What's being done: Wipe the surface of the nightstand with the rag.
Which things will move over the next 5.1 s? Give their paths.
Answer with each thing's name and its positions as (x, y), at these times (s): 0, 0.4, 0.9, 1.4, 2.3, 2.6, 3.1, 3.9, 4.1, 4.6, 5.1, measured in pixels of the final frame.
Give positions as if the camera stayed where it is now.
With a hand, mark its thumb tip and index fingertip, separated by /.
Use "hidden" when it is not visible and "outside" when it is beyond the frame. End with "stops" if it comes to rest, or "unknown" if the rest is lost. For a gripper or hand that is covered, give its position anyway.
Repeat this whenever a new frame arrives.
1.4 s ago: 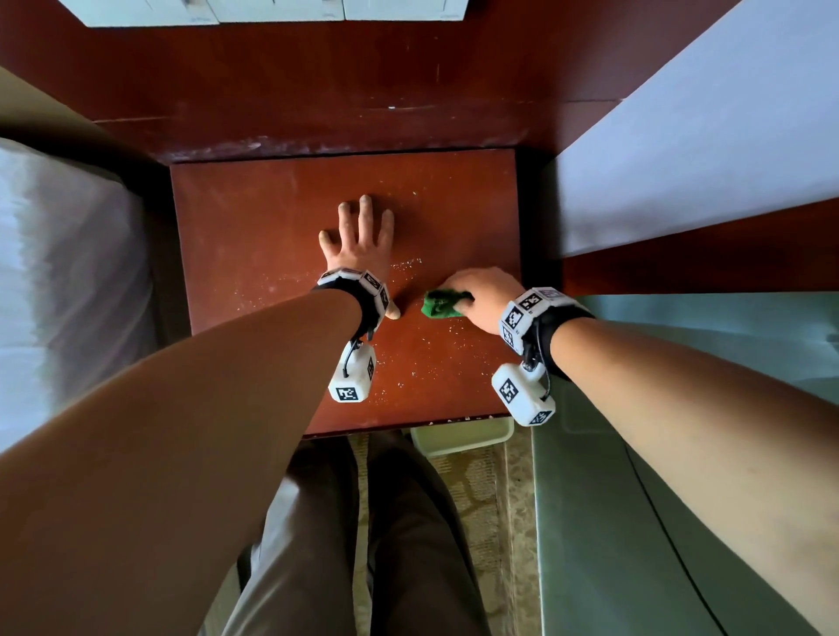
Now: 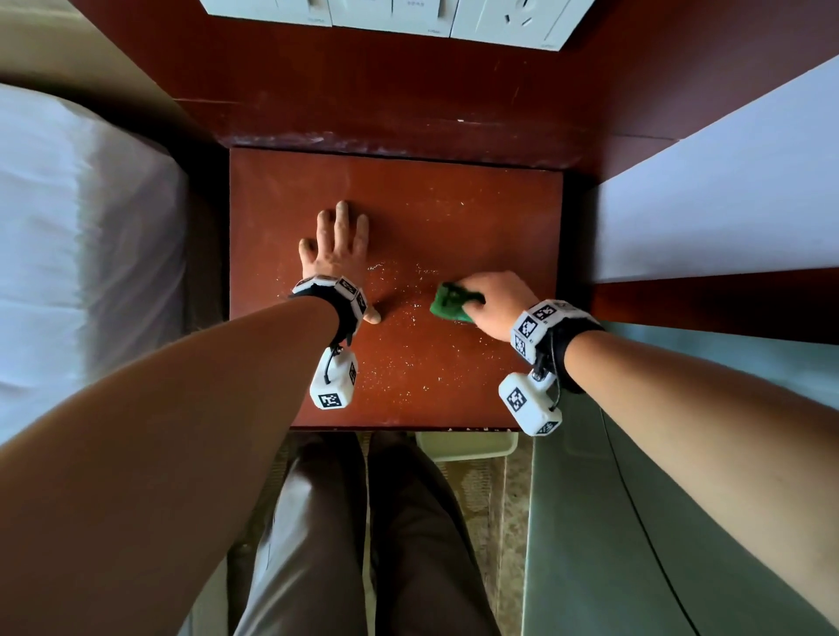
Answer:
green rag: (454, 302) (458, 219) (425, 319) (438, 202) (402, 225) (377, 239) (383, 316) (356, 228) (337, 290) (344, 220) (312, 312)
left hand: (379, 326)/(358, 213) (381, 324)/(360, 214) (382, 325)/(360, 214) (337, 332)/(316, 222) (338, 336)/(317, 222) (336, 333)/(317, 222) (334, 333)/(319, 221) (294, 343)/(281, 231) stops
right hand: (470, 300)/(456, 293) (476, 230)/(476, 235) (438, 316)/(416, 309) (456, 211)/(451, 209) (420, 233)/(411, 227) (398, 242)/(380, 231) (399, 313)/(380, 309) (376, 238)/(372, 225) (356, 288)/(331, 275) (364, 232)/(360, 235) (330, 309)/(304, 301)

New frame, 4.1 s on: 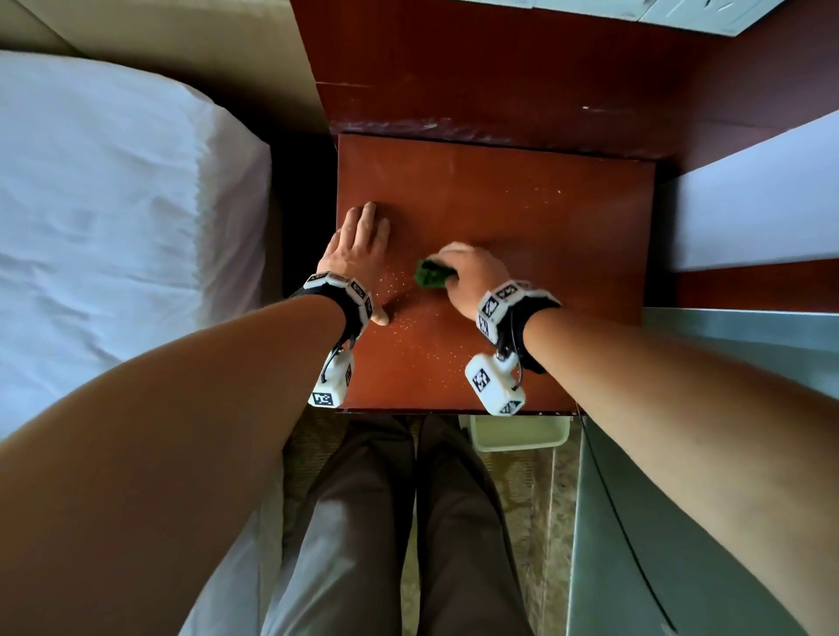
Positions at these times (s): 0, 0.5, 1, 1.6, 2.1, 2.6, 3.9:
green rag: (434, 274) (447, 205) (408, 296) (408, 189) (395, 324) (405, 259) (374, 326)
left hand: (389, 325)/(380, 214) (387, 328)/(378, 215) (389, 327)/(377, 216) (365, 350)/(338, 243) (364, 350)/(340, 250) (400, 262)/(391, 239) (350, 329)/(376, 313)
right hand: (454, 273)/(428, 260) (466, 217)/(462, 220) (427, 293)/(400, 285) (430, 200)/(425, 200) (412, 317)/(385, 315) (407, 264)/(408, 236) (432, 273)/(441, 223)

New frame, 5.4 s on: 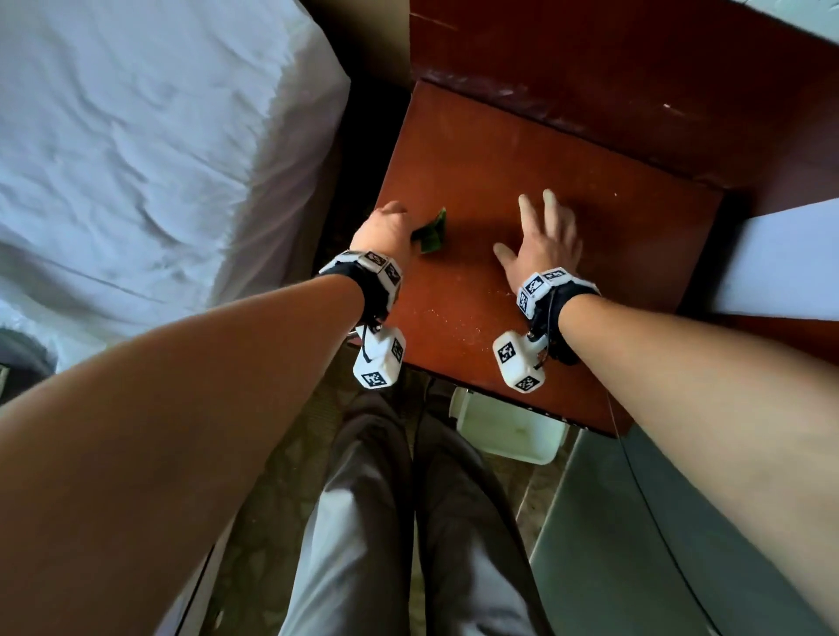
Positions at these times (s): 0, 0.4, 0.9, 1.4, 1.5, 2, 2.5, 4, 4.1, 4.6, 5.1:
green rag: (429, 233) (455, 229) (463, 282) (431, 254) (429, 249) (397, 300) (458, 346) (459, 251) (457, 269) (513, 309) (545, 266)
left hand: (416, 242)/(421, 219) (440, 239)/(451, 219) (444, 283)/(455, 263) (397, 309)/(386, 235) (378, 337)/(368, 246) (370, 358)/(372, 255) (377, 359)/(373, 253) (428, 366)/(422, 257) (428, 366)/(423, 257) (438, 361)/(438, 254) (440, 366)/(461, 257)
right hand: (501, 247)/(525, 199) (516, 251)/(541, 209) (503, 252)/(498, 208) (449, 260)/(434, 249) (455, 254)/(429, 234) (423, 293)/(386, 286) (484, 336)/(446, 344) (484, 254)/(456, 237) (486, 265)/(451, 256) (529, 312)/(513, 304) (565, 276)/(554, 267)

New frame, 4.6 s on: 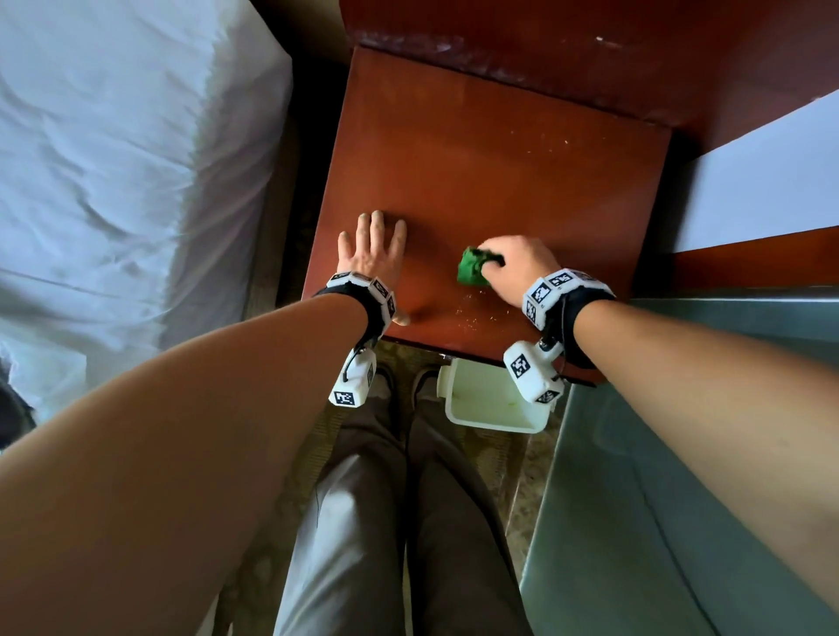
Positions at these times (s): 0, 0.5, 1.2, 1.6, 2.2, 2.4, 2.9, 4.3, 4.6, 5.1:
green rag: (476, 266) (502, 219) (452, 286) (484, 330) (476, 351) (490, 343) (567, 220) (566, 271) (551, 323) (609, 263)
left hand: (409, 328)/(395, 220) (411, 333)/(419, 221) (411, 333)/(417, 220) (411, 332)/(419, 221) (412, 333)/(419, 221) (413, 332)/(419, 223) (456, 324)/(478, 219) (456, 326)/(480, 217) (482, 314)/(492, 218) (509, 311)/(530, 221)
right hand: (491, 266)/(476, 262) (523, 227)/(512, 220) (473, 282)/(440, 279) (497, 315)/(473, 325) (490, 336)/(460, 350) (505, 329)/(475, 340) (586, 230)/(577, 227) (586, 274)/(567, 260) (568, 317)/(545, 309) (631, 270)/(618, 262)

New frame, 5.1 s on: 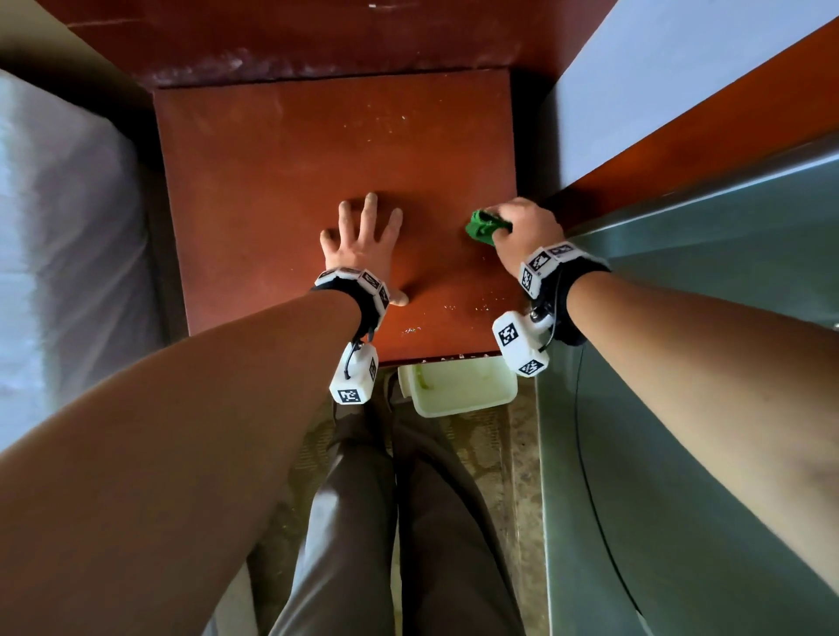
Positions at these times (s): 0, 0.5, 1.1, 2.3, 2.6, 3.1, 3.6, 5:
green rag: (485, 227) (485, 301) (506, 295) (440, 320) (382, 327) (453, 330) (453, 321) (302, 212)
left hand: (406, 307)/(395, 210) (407, 305)/(397, 209) (406, 306)/(396, 209) (360, 366)/(355, 256) (359, 365)/(355, 256) (360, 366)/(356, 255) (361, 367)/(357, 257) (280, 232)/(286, 218)
right hand: (506, 228)/(495, 222) (498, 294)/(481, 283) (518, 300)/(509, 280) (459, 316)/(436, 306) (403, 315)/(375, 322) (470, 315)/(443, 320) (470, 315)/(450, 303) (320, 215)/(301, 187)

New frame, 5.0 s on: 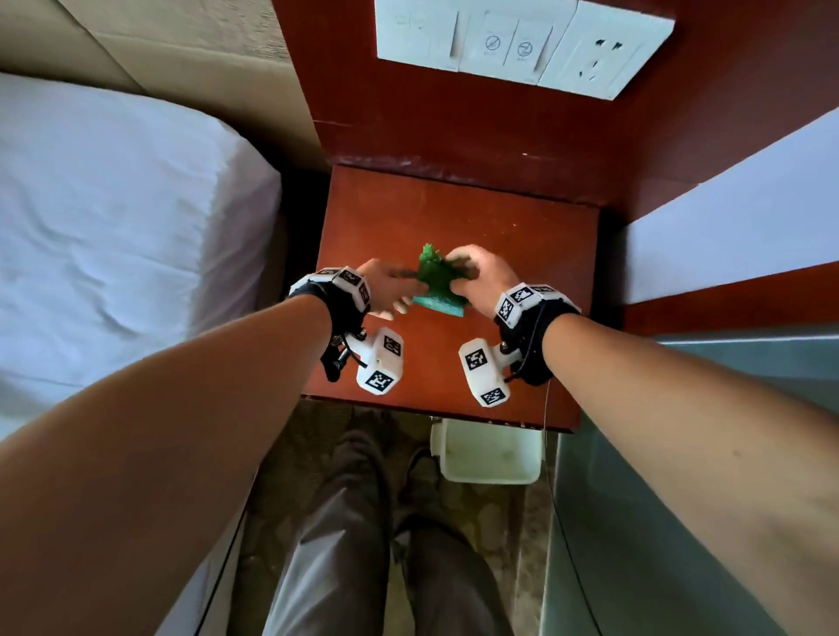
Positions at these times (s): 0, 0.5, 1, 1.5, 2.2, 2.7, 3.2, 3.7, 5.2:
green rag: (442, 281) (408, 234) (458, 207) (376, 189) (404, 190) (351, 204) (354, 198) (346, 178) (389, 284)
left hand: (424, 292)/(424, 281) (396, 235)/(395, 243) (357, 293)/(346, 205) (349, 299)/(344, 206) (346, 297)/(339, 201) (342, 250)/(323, 197) (365, 228)/(375, 205) (355, 196)/(369, 183) (374, 305)/(381, 270)
right hand: (458, 286)/(447, 262) (415, 253)/(407, 233) (454, 230)/(456, 220) (382, 213)/(379, 198) (409, 210)/(410, 188) (350, 226)/(353, 201) (410, 236)/(414, 205) (401, 260)/(408, 215) (416, 288)/(404, 270)

